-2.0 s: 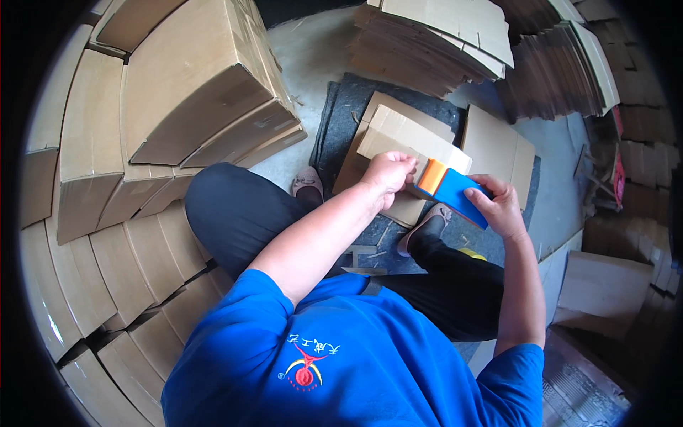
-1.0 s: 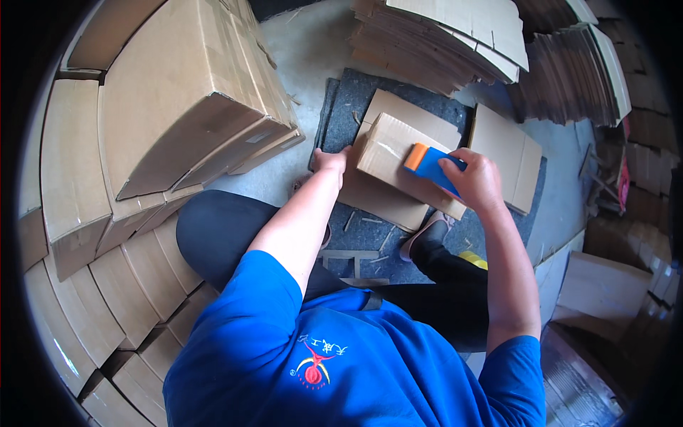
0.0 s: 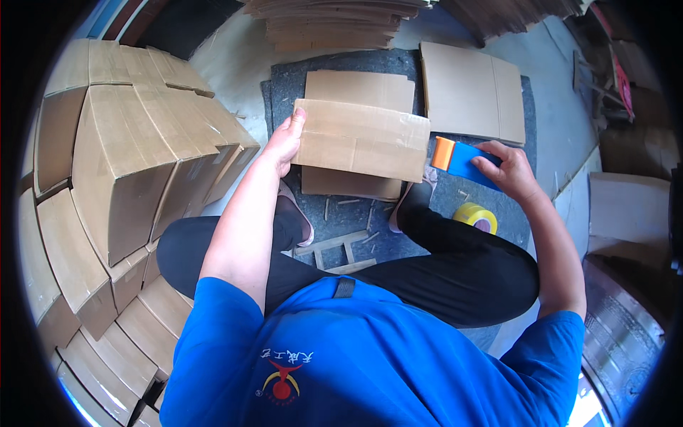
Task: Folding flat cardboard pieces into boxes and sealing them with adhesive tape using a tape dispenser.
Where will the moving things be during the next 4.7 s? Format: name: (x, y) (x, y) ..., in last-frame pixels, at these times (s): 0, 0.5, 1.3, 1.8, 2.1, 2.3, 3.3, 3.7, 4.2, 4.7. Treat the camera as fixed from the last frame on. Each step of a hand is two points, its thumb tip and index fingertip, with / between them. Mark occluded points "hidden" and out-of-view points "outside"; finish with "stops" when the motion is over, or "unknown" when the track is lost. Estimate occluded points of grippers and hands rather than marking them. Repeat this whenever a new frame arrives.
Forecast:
blue and orange tape dispenser: (465, 161) (456, 155) (456, 157) (444, 165) (462, 159) (461, 185) (442, 184) (506, 113) (90, 58) (95, 99)
brown cardboard box: (361, 141) (361, 139) (356, 135) (353, 136) (354, 136) (357, 134) (351, 134) (254, 21) (105, 133) (68, 185)
left hand: (302, 107)/(311, 114) (403, 151)/(400, 113) (420, 170)/(419, 122) (411, 179)/(418, 124) (414, 162)/(406, 111) (275, 118)/(260, 107) (316, 118)/(309, 113) (281, 286)/(148, 152) (183, 265)/(102, 275) (151, 215)/(91, 217)
right hand: (476, 160)/(480, 150) (467, 153)/(469, 143) (462, 154)/(470, 152) (413, 162)/(413, 136) (429, 162)/(430, 161) (437, 176)/(450, 158) (432, 174)/(438, 156) (488, 85)/(476, 55) unknown

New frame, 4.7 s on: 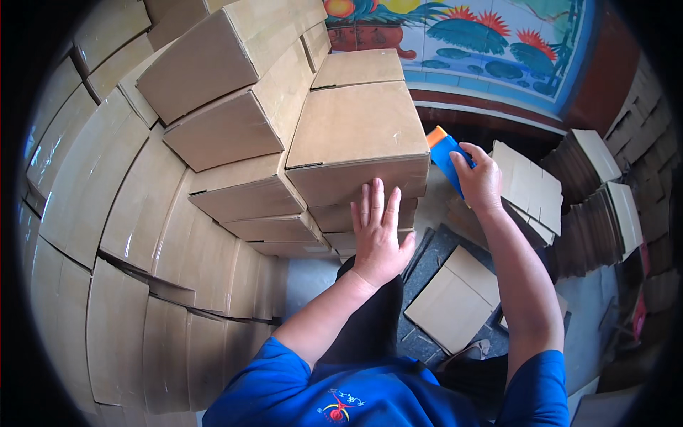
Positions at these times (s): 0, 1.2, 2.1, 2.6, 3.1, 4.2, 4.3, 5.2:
blue and orange tape dispenser: (449, 158) (557, 314) (558, 309) (517, 320) (484, 320) (497, 316) (490, 316) (501, 325)
brown cardboard box: (454, 299) (453, 302) (457, 302) (485, 290) (489, 288) (487, 291) (482, 292) (480, 285)
left hand: (410, 235)/(395, 188) (415, 306)/(408, 294) (421, 298)/(414, 291) (470, 309)/(468, 290) (483, 300)/(476, 299) (452, 287)/(459, 266) (444, 291)/(452, 269) (482, 279)/(497, 264)
right hand: (456, 154)/(464, 146) (571, 319)/(574, 311) (571, 313)/(574, 307) (522, 316)/(523, 313) (483, 301)/(490, 314) (504, 299)/(502, 306) (500, 296)/(497, 304) (492, 286)/(486, 300)

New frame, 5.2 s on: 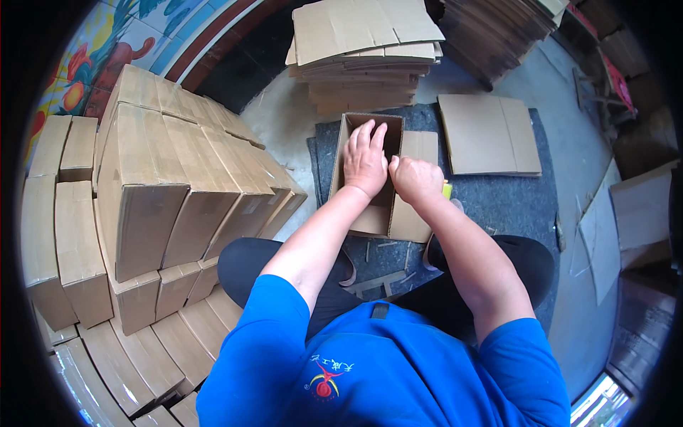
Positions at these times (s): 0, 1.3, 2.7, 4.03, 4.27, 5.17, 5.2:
blue and orange tape dispenser: (443, 190) (438, 173) (433, 158) (433, 132) (434, 136) (455, 131) (456, 132)
left hand: (380, 156)/(382, 129) (395, 203)/(365, 168) (368, 193)/(371, 196) (332, 144)/(335, 150) (344, 150)/(346, 154) (384, 132)/(373, 139) (383, 132)/(372, 139)
right hand: (394, 157)/(404, 173) (376, 169)/(387, 141) (436, 147)/(441, 113) (438, 122)/(445, 120) (437, 125)/(443, 124) (453, 122)/(462, 121) (452, 124)/(461, 121)

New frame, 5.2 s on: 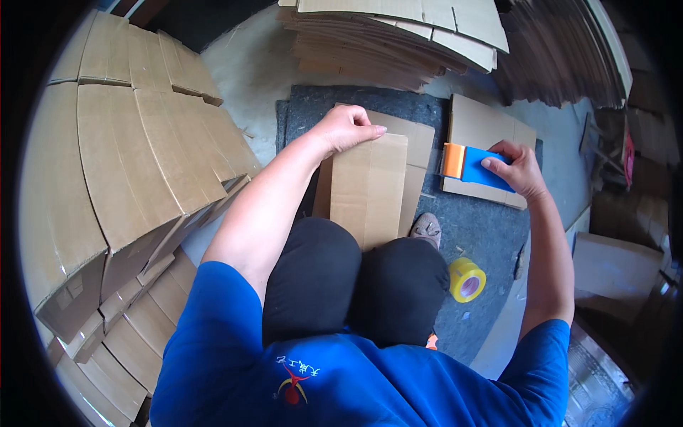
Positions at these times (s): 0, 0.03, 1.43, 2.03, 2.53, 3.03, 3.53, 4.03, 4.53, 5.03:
blue and orange tape dispenser: (477, 167) (477, 168) (499, 252) (418, 269) (424, 238) (422, 236) (458, 248) (410, 234) (425, 262) (459, 255)
brown cardboard box: (368, 187) (368, 187) (368, 187) (368, 187) (368, 187) (368, 187) (363, 188) (362, 189) (371, 190) (384, 195)
left hand: (388, 133)/(369, 134) (387, 132)/(369, 134) (413, 174)/(456, 207) (330, 233)/(333, 230) (323, 206)/(324, 208) (318, 217)/(307, 207) (383, 253)/(375, 204) (374, 243)/(365, 200) (377, 161)/(360, 123) (337, 144)/(324, 149)
right hand: (481, 159)/(487, 155) (478, 159)/(485, 153) (531, 274)/(537, 242) (438, 277)/(447, 250) (432, 236)/(439, 223) (430, 234)/(436, 221) (463, 248)/(471, 231) (408, 238)/(416, 232) (392, 267)/(392, 261) (439, 234)/(442, 228)

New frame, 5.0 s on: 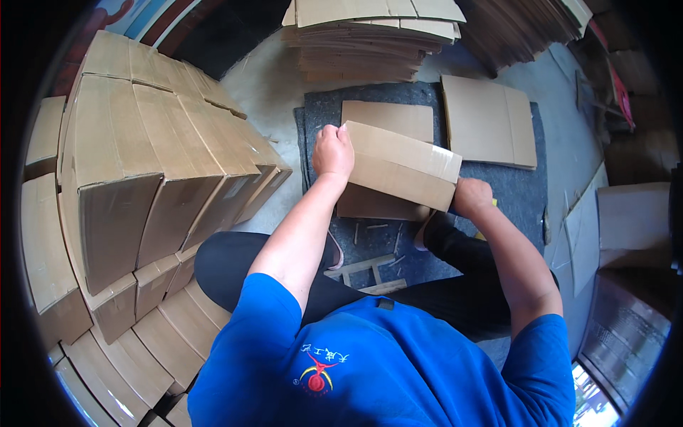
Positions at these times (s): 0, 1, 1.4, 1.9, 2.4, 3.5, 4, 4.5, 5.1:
blue and orange tape dispenser: (478, 211) (461, 179) (440, 178) (399, 155) (394, 157) (496, 183) (480, 180) (502, 189) (471, 192)
brown cardboard box: (398, 167) (368, 171) (368, 171) (368, 171) (368, 171) (411, 163) (419, 161) (424, 156) (426, 157)
left hand: (348, 125)/(339, 133) (393, 139)/(427, 159) (360, 151)/(364, 153) (340, 134)/(336, 142) (330, 135)/(326, 138) (348, 138)/(347, 143) (461, 192)/(454, 151) (454, 197)/(458, 159) (441, 200)/(455, 159)
right hand: (454, 194)/(457, 190) (476, 179)/(476, 164) (446, 173)/(450, 163) (400, 147)/(412, 138) (397, 147)/(409, 140) (502, 180)/(506, 173) (485, 176)/(490, 169) (508, 185)/(509, 181) (448, 188)/(451, 166)

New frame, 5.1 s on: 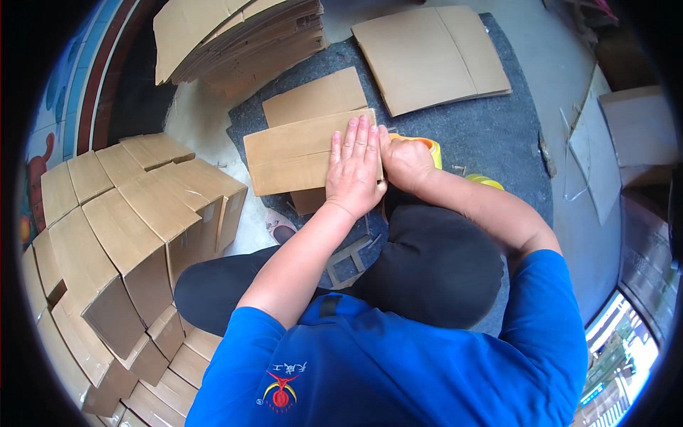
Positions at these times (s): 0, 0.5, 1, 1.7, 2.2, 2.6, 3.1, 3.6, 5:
blue and orange tape dispenser: (420, 151) (424, 136) (404, 151) (166, 157) (39, 199) (33, 220) (83, 203) (162, 112) (357, 131)
brown cardboard box: (312, 153) (306, 159) (310, 152) (34, 246) (43, 231) (47, 251) (48, 241) (44, 232) (44, 232)
flat cardboard piece: (314, 98) (314, 98) (314, 98) (314, 98) (314, 98) (314, 98) (314, 98) (314, 98) (316, 145)
left hand: (381, 175)/(374, 125) (384, 180)/(362, 125) (274, 153)/(266, 147) unknown
right hand: (390, 156)/(386, 129) (399, 142)/(376, 108) (412, 147)/(403, 115) unknown

